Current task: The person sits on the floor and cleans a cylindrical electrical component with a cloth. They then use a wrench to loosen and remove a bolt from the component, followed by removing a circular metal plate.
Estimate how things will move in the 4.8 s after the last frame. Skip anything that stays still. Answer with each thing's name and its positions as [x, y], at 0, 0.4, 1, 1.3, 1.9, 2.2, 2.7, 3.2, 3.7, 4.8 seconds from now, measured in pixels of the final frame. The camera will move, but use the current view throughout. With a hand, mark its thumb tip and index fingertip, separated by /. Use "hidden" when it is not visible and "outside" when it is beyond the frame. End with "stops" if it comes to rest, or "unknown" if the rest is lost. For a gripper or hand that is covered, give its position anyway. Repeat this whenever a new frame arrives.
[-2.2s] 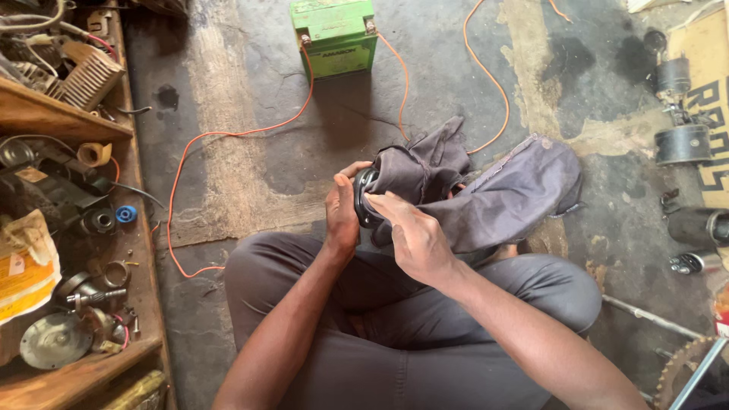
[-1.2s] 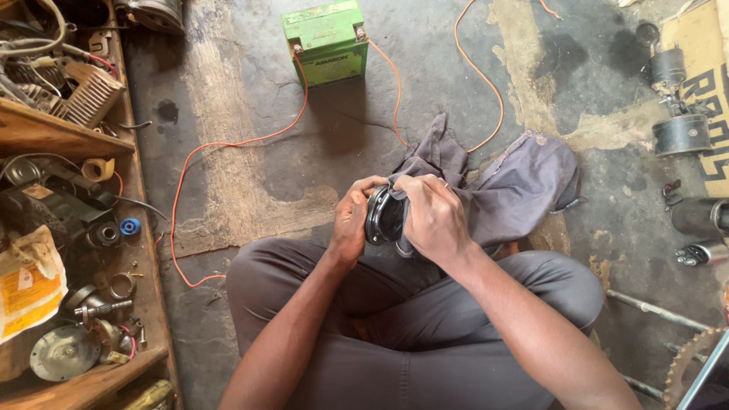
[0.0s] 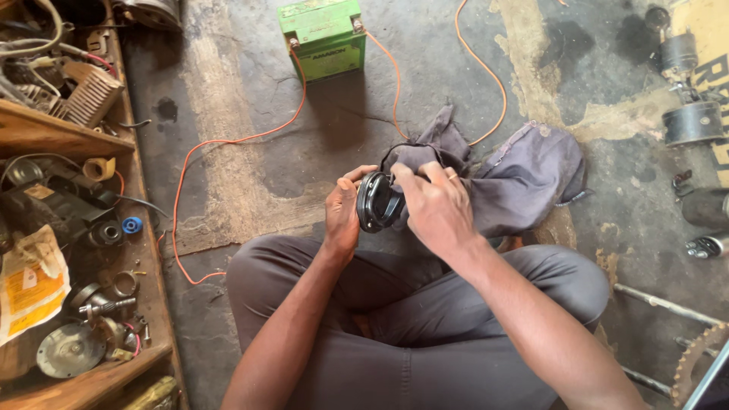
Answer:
black and brass vehicle horn: [378, 203] [372, 195] [344, 191] [349, 188] [343, 188] [344, 184] [346, 187] [357, 188] [364, 191] [358, 191]
grey-purple cloth: [496, 184] [503, 172] [485, 181] [485, 180] [475, 184] [468, 185] [498, 178] [483, 183] stops
left hand: [344, 180]/[372, 168] [330, 177]/[359, 162] [309, 172]/[338, 160] [312, 170]/[339, 157] [300, 176]/[335, 160] [316, 178]/[340, 161] [289, 178]/[342, 164] [320, 174]/[345, 161] [327, 179]/[352, 169] [321, 180]/[350, 172]
right hand: [411, 190]/[396, 168] [449, 168]/[428, 140] [398, 200]/[379, 164] [395, 203]/[375, 165] [384, 212]/[366, 191] [377, 216]/[364, 195] [431, 162]/[437, 143] [396, 187]/[394, 176] [405, 183]/[405, 179] [389, 190]/[389, 182]

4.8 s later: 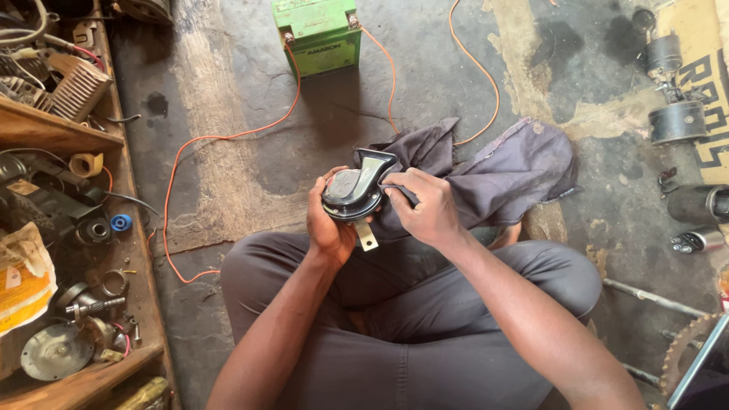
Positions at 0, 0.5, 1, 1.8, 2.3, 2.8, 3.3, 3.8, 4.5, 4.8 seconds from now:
black and brass vehicle horn: [355, 189] [353, 188] [353, 187] [348, 185] [346, 183] [345, 177] [356, 176] [349, 176] [354, 172] [347, 171]
grey-purple cloth: [478, 180] [496, 171] [481, 179] stops
left hand: [319, 178]/[348, 169] [316, 176]/[343, 164] [316, 178]/[338, 161] [312, 180]/[321, 159] [310, 179]/[320, 160] [324, 185]/[316, 164] [341, 181]/[333, 159] [351, 191]/[328, 165] [323, 188]/[321, 161] [354, 186]/[323, 163]
right hand: [388, 188]/[388, 180] [422, 162]/[427, 157] [391, 201]/[382, 192] [382, 209]/[373, 200] [398, 189]/[392, 180] [376, 212]/[370, 203] [385, 200]/[375, 199] [377, 208]/[374, 203] [392, 188]/[389, 180] [382, 200]/[380, 195]

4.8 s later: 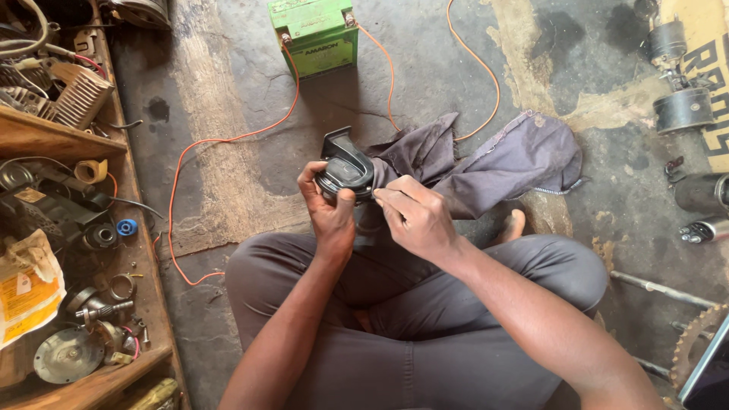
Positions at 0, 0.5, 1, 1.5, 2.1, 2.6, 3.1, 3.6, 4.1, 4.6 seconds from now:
black and brass vehicle horn: [345, 170] [352, 177] [369, 195] [387, 222] [386, 194] [380, 208] [367, 205] [379, 207] [370, 206] [377, 209]
grey-purple cloth: [476, 173] [500, 166] [479, 174] [482, 175] [477, 182] [490, 186] [494, 185] [487, 178] [478, 172] [495, 171]
left hand: [352, 185]/[321, 162] [342, 189]/[329, 151] [335, 185]/[365, 167] [371, 197]/[384, 177] [357, 188]/[383, 179] [363, 192]/[359, 163] [337, 187]/[352, 177] [358, 182]/[374, 182] [320, 180]/[361, 174] [370, 211]/[371, 187]
right hand: [380, 198]/[378, 193] [430, 158]/[426, 151] [378, 214]/[373, 210] [388, 199]/[384, 194] [379, 220]/[373, 220] [399, 192]/[393, 179] [387, 217]/[375, 180] [399, 175]/[392, 149] [472, 137]/[484, 111] [440, 169]/[444, 142]

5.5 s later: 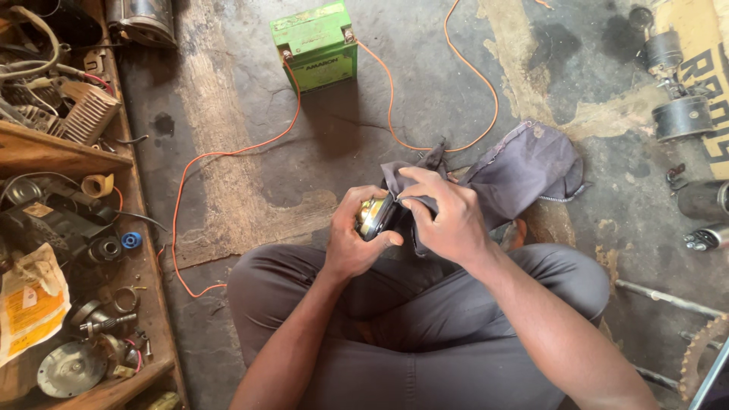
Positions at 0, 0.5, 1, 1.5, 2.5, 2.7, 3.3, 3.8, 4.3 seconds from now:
black and brass vehicle horn: [377, 216] [381, 215] [363, 242] [368, 226] [330, 205] [334, 205] [351, 209] [363, 211] [369, 209]
grey-purple cloth: [496, 188] [503, 186] [466, 177] [493, 185] [520, 191] [554, 187] [512, 185] [589, 149] [495, 225]
left hand: [407, 240]/[381, 194] [403, 230]/[384, 195] [327, 217]/[356, 213] [335, 200]/[355, 201] [290, 182]/[321, 175] [298, 185]/[323, 178] [321, 184]/[333, 176] [336, 184]/[346, 177] [345, 188]/[349, 179]
right hand: [407, 199]/[407, 174] [422, 193]/[412, 177] [487, 154]/[507, 117] [427, 225]/[426, 191] [610, 178]/[614, 152] [673, 225]/[703, 199] [482, 155]/[490, 117] [667, 114]/[662, 129] [424, 242]/[419, 218]

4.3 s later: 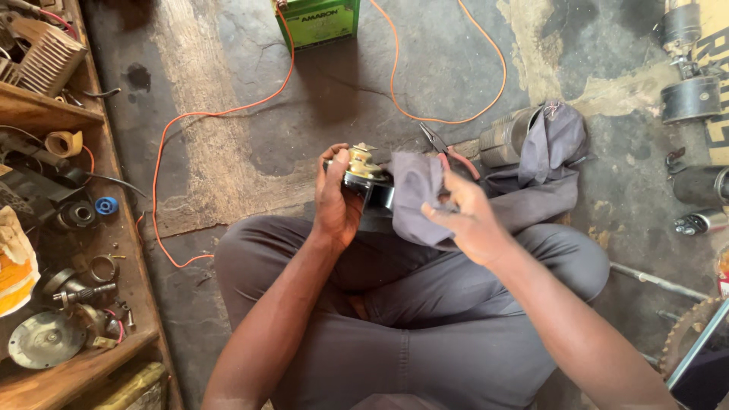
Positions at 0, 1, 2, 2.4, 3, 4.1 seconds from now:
black and brass vehicle horn: [364, 175] [361, 176] [378, 181] [354, 166] [342, 165] [387, 203]
grey-purple cloth: [496, 196] [501, 193] [508, 199] [498, 207] [486, 174] [512, 198]
left hand: [340, 153]/[344, 143] [340, 161]/[335, 147] [393, 191]/[373, 151] [362, 160]/[341, 139] [301, 146]/[335, 137] [399, 190]/[392, 177]
right hand: [421, 212]/[416, 187] [446, 181]/[428, 184] [392, 268]/[383, 205] [385, 280]/[400, 256] [467, 196]/[462, 161] [414, 238]/[415, 240]

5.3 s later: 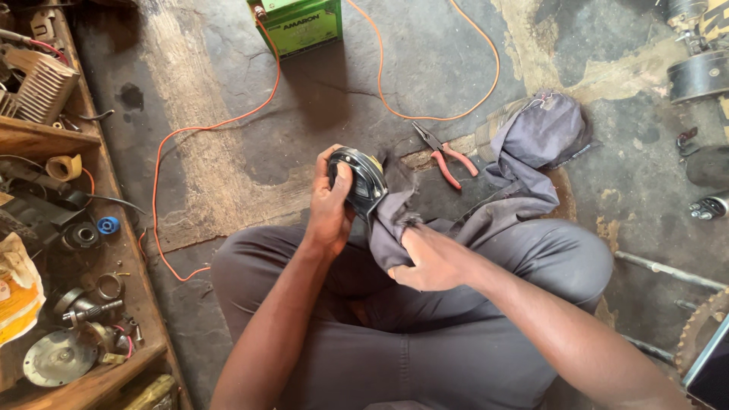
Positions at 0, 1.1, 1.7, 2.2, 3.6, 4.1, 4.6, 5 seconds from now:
black and brass vehicle horn: [359, 180] [378, 196] [330, 173] [326, 173] [319, 166] [327, 170] [332, 170] [334, 171]
grey-purple cloth: [501, 199] [510, 189] [491, 184] [488, 187] [502, 188] [494, 192] stops
left hand: [344, 164]/[345, 148] [392, 205]/[368, 158] [293, 168]/[322, 136] [285, 165]/[317, 136] [272, 159]/[305, 142] [282, 163]/[317, 136] [299, 163]/[326, 148] [290, 163]/[325, 147]
right hand: [394, 271]/[398, 239] [400, 245]/[404, 236] [412, 226]/[396, 204] [414, 243]/[404, 228] [409, 226]/[431, 227] [406, 239]/[401, 224] [397, 253]/[404, 243] [414, 231]/[400, 213]

